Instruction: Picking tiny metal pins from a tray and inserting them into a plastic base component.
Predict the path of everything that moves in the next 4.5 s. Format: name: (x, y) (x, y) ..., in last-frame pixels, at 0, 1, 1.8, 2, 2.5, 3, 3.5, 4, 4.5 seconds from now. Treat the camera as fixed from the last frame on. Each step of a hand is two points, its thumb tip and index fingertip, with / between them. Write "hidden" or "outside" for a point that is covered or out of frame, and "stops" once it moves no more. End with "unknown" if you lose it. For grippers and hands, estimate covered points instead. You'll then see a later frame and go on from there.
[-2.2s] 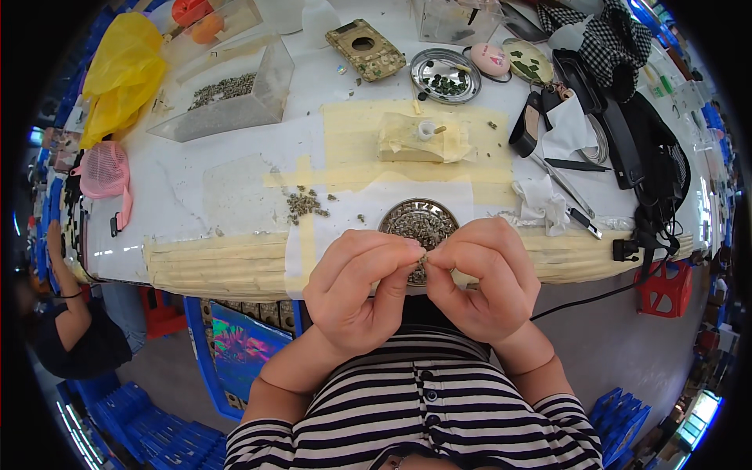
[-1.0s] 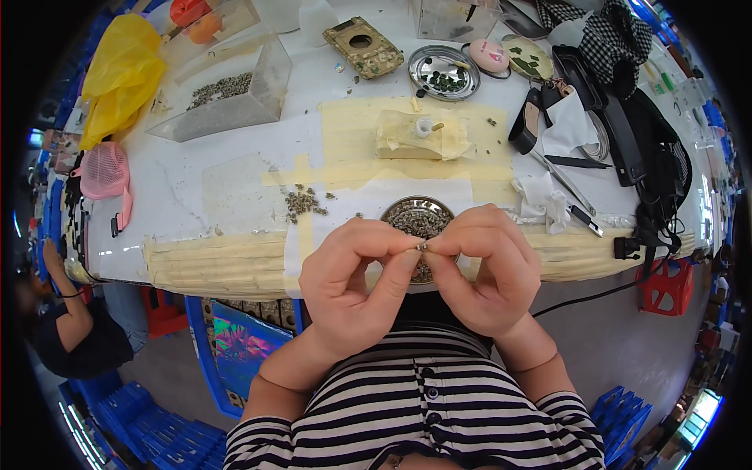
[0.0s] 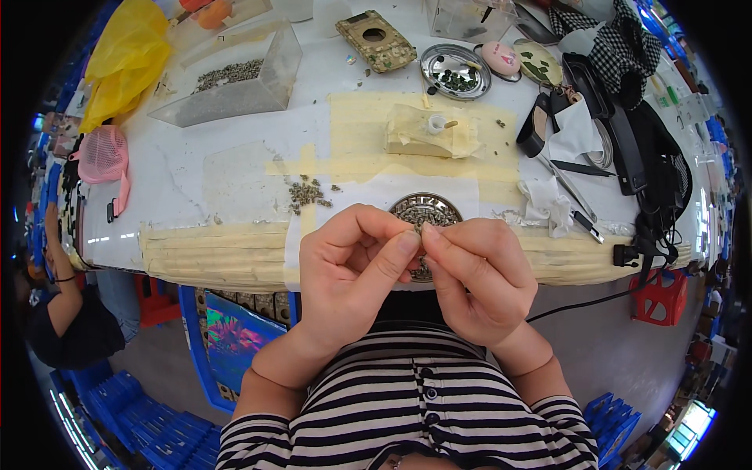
tiny olive plastic component: (419, 230) (422, 233) (427, 227) (427, 229) (407, 233) (345, 238) hidden hidden hidden
left hand: (410, 238)/(410, 234) (410, 242)/(413, 237) (415, 241)/(419, 227) (417, 245)/(419, 224) (392, 240)/(394, 224) (328, 248)/(332, 233) (364, 241)/(367, 224) (364, 246)/(363, 233) (393, 263)/(364, 157)
right hand: (430, 251)/(427, 228) (436, 250)/(434, 229) (436, 246)/(435, 220) (435, 244)/(433, 219) (439, 246)/(439, 223) (457, 237)/(456, 218) (461, 234)/(459, 215) (435, 248)/(433, 230) (409, 258)/(391, 241)

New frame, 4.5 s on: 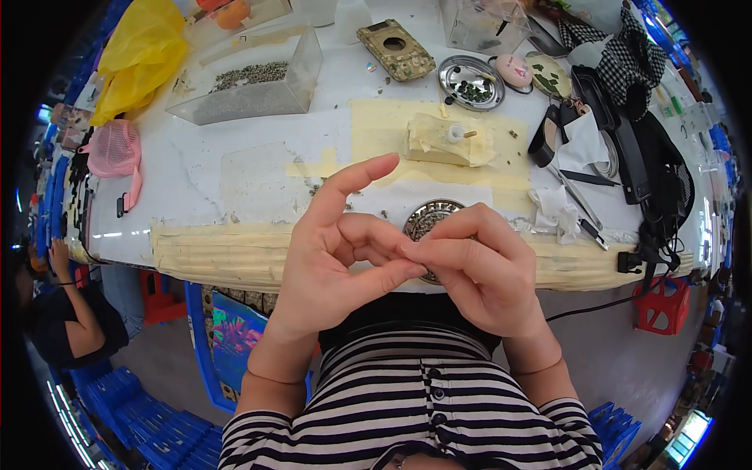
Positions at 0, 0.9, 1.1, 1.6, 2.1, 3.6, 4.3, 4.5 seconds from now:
tiny olive plastic component: (405, 238) (433, 242) (433, 251) (437, 257) (437, 251) (432, 250) (436, 248) (437, 244)
left hand: (412, 265)/(386, 163) (417, 249)/(426, 235) (420, 253)/(422, 243) (422, 261)/(423, 248) (426, 256)/(423, 242) (417, 254)/(419, 243) (424, 255)/(424, 241) (422, 248)/(427, 234)
right hand: (427, 261)/(412, 244) (443, 254)/(437, 240) (442, 253)/(439, 246) (444, 252)/(440, 254) (445, 248)/(443, 247) (436, 254)/(446, 245) (441, 251)/(444, 246) (443, 247)/(449, 243)

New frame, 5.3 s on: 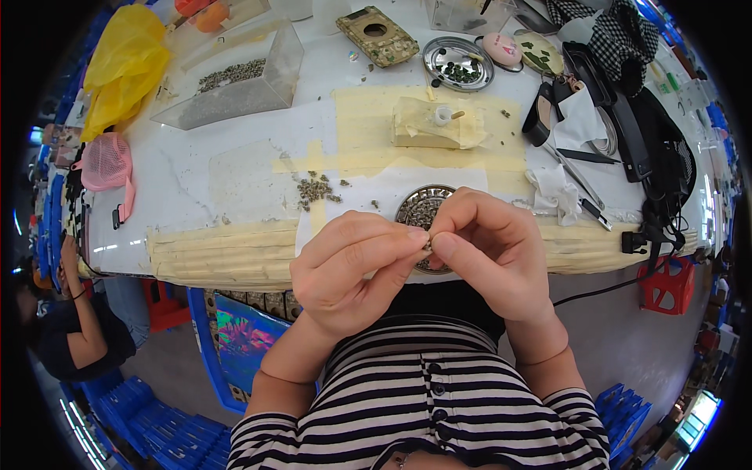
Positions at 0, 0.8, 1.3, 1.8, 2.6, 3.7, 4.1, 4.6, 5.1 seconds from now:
tiny olive plastic component: hidden hidden hidden hidden (357, 233) (421, 239) (422, 244) (420, 234) (427, 238)
tiny olive plastic component: (428, 244) (366, 207) (374, 201) (376, 205) hidden hidden hidden hidden hidden
left hand: (413, 246)/(416, 233) (347, 206)/(372, 206) (352, 201)/(378, 201) (358, 210)/(382, 205) (345, 211)/(342, 195) (412, 244)/(417, 226) (411, 248)/(416, 229) (404, 239)/(409, 222) (409, 241)/(415, 225)
right hand: (437, 244)/(433, 239) (452, 242)/(448, 229) unknown

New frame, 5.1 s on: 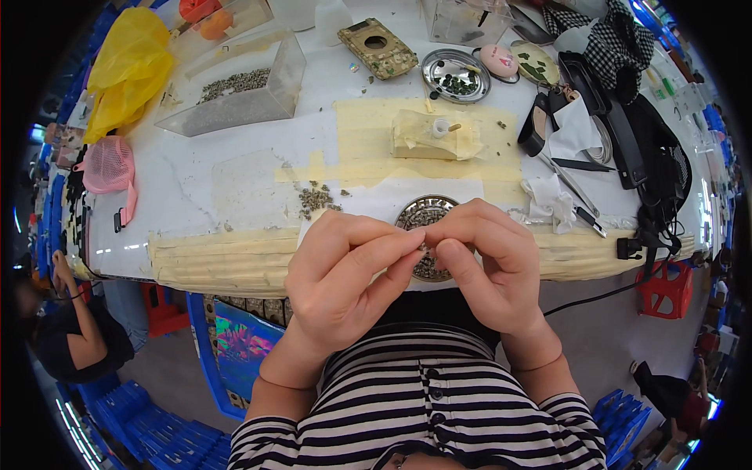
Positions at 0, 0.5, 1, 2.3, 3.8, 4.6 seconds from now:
tiny olive plastic component: (424, 247) (422, 230) (424, 230) (431, 234) (423, 207) (424, 207)
needle applicator with tan handle: (454, 127) (454, 127) (454, 127) (454, 127) (470, 187) (463, 184)
left hand: (406, 249)/(413, 234) (401, 239)/(410, 221) (413, 241)/(411, 220) (418, 237)/(422, 219) (410, 215)/(407, 193) (408, 211)/(407, 191)
right hand: (434, 250)/(426, 235) (439, 245)/(437, 227) (441, 238)/(435, 222) (438, 239)/(431, 222) (480, 190)/(474, 174) (474, 187)/(469, 174)

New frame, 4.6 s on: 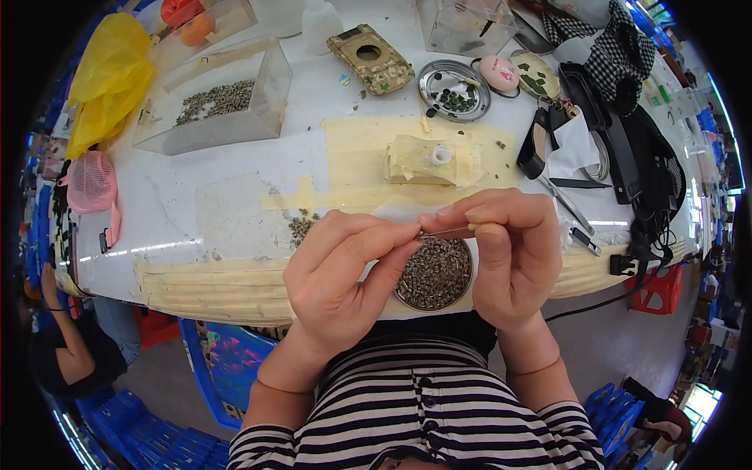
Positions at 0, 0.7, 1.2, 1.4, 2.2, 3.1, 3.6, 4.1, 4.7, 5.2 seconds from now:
tiny olive plastic component: (421, 236) (417, 237) (406, 241) (412, 242) (418, 247) (422, 253) (424, 257) hidden hidden (424, 246)
needle applicator with tan handle: (466, 227) (504, 203) (440, 142) stops
left hand: (404, 243)/(405, 226) (404, 246)/(403, 226) (397, 249)/(395, 231) (398, 247)/(398, 235) (405, 257)/(406, 242) (396, 241)/(399, 230) (405, 261)/(416, 244) (396, 243)/(397, 223) (405, 271)/(420, 258) (410, 253)/(416, 235)
right hand: (476, 226)/(471, 211) (515, 199)/(506, 187) (460, 195)/(468, 168) (421, 254)/(423, 235) (434, 255)/(430, 238) (417, 257)/(421, 234) (421, 272)/(422, 246) (415, 256)/(417, 234) (431, 271)/(415, 254) (427, 258)/(435, 242)

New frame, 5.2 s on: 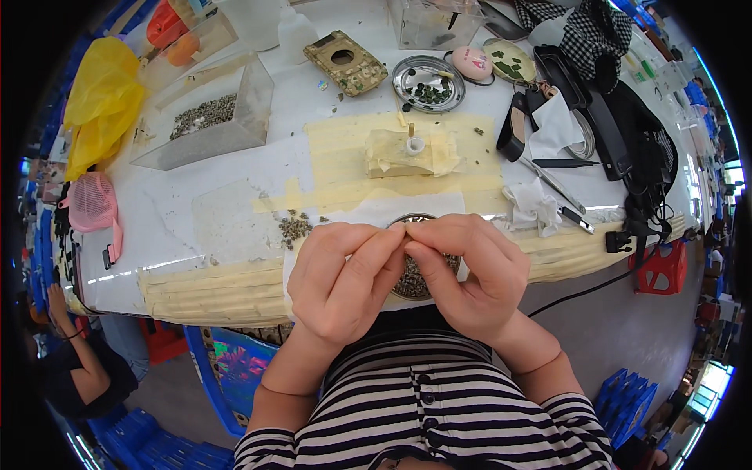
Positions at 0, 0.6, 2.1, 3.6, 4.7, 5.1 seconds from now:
tiny olive plastic component: (407, 234) (402, 237) (403, 243) (410, 244) (409, 236) (408, 254)
left hand: (396, 243)/(397, 223) (391, 247)/(389, 230) (393, 246)/(390, 236) (392, 246)/(395, 239) (396, 243)/(399, 231) (395, 258)/(396, 246)
right hand: (411, 245)/(415, 228) (413, 256)/(403, 229) (414, 260)/(407, 233) (418, 237)/(407, 238) (416, 244)/(414, 235) (418, 244)/(405, 251)

